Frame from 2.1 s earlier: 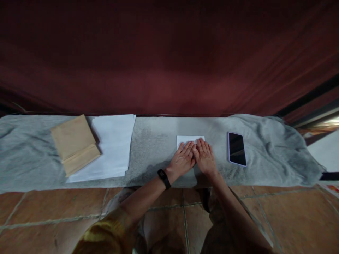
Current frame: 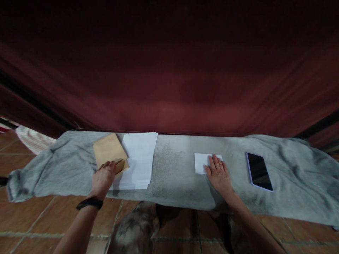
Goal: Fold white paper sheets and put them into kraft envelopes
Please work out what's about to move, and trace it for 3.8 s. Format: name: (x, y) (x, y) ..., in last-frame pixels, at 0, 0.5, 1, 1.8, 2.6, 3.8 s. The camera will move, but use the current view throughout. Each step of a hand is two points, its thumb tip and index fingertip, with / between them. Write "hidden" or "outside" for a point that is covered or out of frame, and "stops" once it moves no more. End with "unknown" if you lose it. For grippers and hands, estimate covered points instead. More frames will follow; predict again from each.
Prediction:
small kraft envelope: (116, 167) (112, 156) (173, 162) (189, 167) (187, 166) (187, 164)
left hand: (116, 168)/(117, 169) (119, 166)/(115, 171) (194, 177)/(199, 174) (189, 183)/(197, 158) (189, 178)/(194, 156) (187, 176)/(189, 152)
right hand: (207, 168)/(210, 157) (208, 168)/(210, 158) (200, 163)/(191, 165) (206, 169)/(203, 168) (209, 165)/(205, 166) (209, 162)/(207, 170)

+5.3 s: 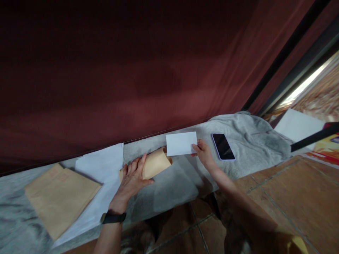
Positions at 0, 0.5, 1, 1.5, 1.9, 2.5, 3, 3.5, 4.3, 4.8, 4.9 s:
folded white paper sheet: (182, 143) (180, 153) (180, 152) hidden hidden hidden hidden hidden hidden hidden hidden
small kraft envelope: (148, 166) (149, 166) (161, 165) (162, 165) (163, 165) (165, 152) (159, 155) (166, 152) (175, 161) stops
left hand: (150, 178)/(145, 154) (150, 178)/(144, 155) (164, 179)/(158, 153) (164, 179)/(160, 153) (163, 178)/(161, 153) (157, 160)/(150, 157) (168, 164)/(165, 162) (169, 166)/(166, 163) (174, 181)/(169, 176) (176, 181)/(170, 178) (176, 179)/(170, 178)
right hand: (192, 144)/(192, 145) (190, 152)/(193, 155) (179, 159)/(178, 163) (179, 163)/(178, 164) (179, 160)/(179, 157) (183, 152)/(182, 154) (179, 160)/(178, 158) (181, 158)/(180, 160) (174, 168)/(170, 158) (172, 154)/(172, 145) (170, 156)/(169, 147)

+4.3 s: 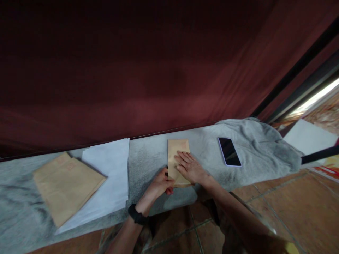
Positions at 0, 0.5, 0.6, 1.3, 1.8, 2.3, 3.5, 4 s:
left hand: (178, 181)/(172, 175) (180, 181)/(173, 177) (180, 180)/(173, 177) (179, 177)/(174, 177) (179, 178)/(174, 176) (175, 179)/(173, 176) (193, 198)/(189, 178) (182, 184)/(182, 168)
right hand: (178, 168)/(175, 158) (177, 154)/(177, 145) (175, 156)/(175, 146) (179, 162)/(177, 152) (180, 158)/(183, 147) (184, 180)/(180, 166) (190, 176)/(183, 172) (183, 180)/(180, 167)

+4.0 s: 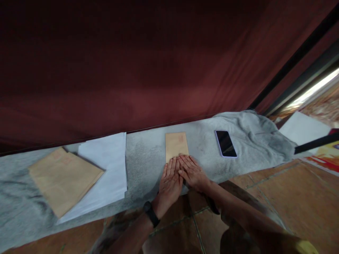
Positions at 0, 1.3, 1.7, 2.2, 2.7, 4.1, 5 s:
small kraft envelope: (177, 151) (177, 151) (178, 151) (180, 144) (177, 152) stops
left hand: (180, 175)/(180, 161) (174, 170)/(170, 153) (177, 163)/(163, 148) (182, 161)/(181, 154) (171, 169)/(167, 155) (194, 193)/(192, 173) (179, 171)/(182, 171)
right hand: (180, 171)/(178, 159) (182, 173)/(177, 165) (178, 177)/(177, 161) (188, 154)/(179, 152) (184, 158)/(178, 153) (167, 151)/(164, 143) (173, 178)/(166, 168)

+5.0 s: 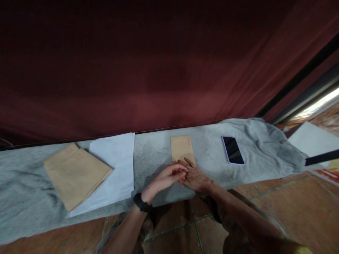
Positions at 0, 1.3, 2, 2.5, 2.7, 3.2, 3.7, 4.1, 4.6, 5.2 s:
small kraft envelope: (183, 155) (183, 155) (183, 155) (183, 155) (183, 155) (183, 155) (183, 155) (183, 157) (191, 141) (187, 149)
left hand: (187, 174)/(189, 174) (202, 194)/(199, 176) (203, 204)/(201, 179) (203, 205)/(202, 181) (203, 207)/(202, 183) (194, 207)/(201, 195) (174, 174)/(179, 170) (177, 176)/(176, 164) (182, 160)/(181, 158) unknown
right hand: (178, 180)/(172, 170) (182, 159)/(178, 153) (181, 149)/(183, 139) (178, 163)/(173, 155) (178, 169)/(172, 162) (183, 177)/(174, 173) (183, 185)/(180, 170) (184, 182)/(180, 170) (203, 157)/(197, 147) (190, 167)/(184, 171)

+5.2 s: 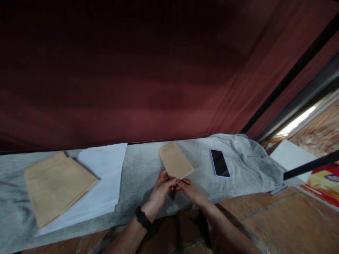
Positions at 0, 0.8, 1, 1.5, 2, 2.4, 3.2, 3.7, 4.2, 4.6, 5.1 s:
small kraft envelope: (176, 160) (174, 171) (174, 170) (174, 170) (174, 170) (174, 170) (174, 171) (177, 164) (203, 158) stops
right hand: (178, 179)/(172, 183) (172, 173)/(170, 164) (174, 166)/(174, 157) (175, 165)/(174, 157) (171, 181)/(172, 170) (176, 186)/(175, 172) (179, 188)/(178, 174) (178, 186)/(176, 172) (200, 168)/(201, 168) (197, 174)/(196, 174) (203, 176)/(204, 177)

